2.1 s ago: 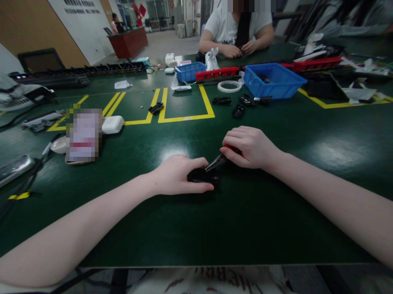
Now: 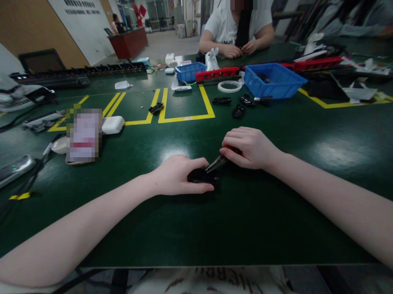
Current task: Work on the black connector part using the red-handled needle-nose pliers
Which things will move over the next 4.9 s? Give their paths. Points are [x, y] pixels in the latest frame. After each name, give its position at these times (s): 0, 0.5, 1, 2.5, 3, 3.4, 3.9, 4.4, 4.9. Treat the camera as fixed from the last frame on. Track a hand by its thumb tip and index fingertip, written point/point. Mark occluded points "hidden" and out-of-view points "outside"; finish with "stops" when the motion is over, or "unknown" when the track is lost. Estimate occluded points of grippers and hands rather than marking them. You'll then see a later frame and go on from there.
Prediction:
right hand: [219, 149]/[226, 153] [219, 148]/[226, 153] [219, 150]/[228, 154] [223, 146]/[228, 150] [228, 141]/[230, 150] stops

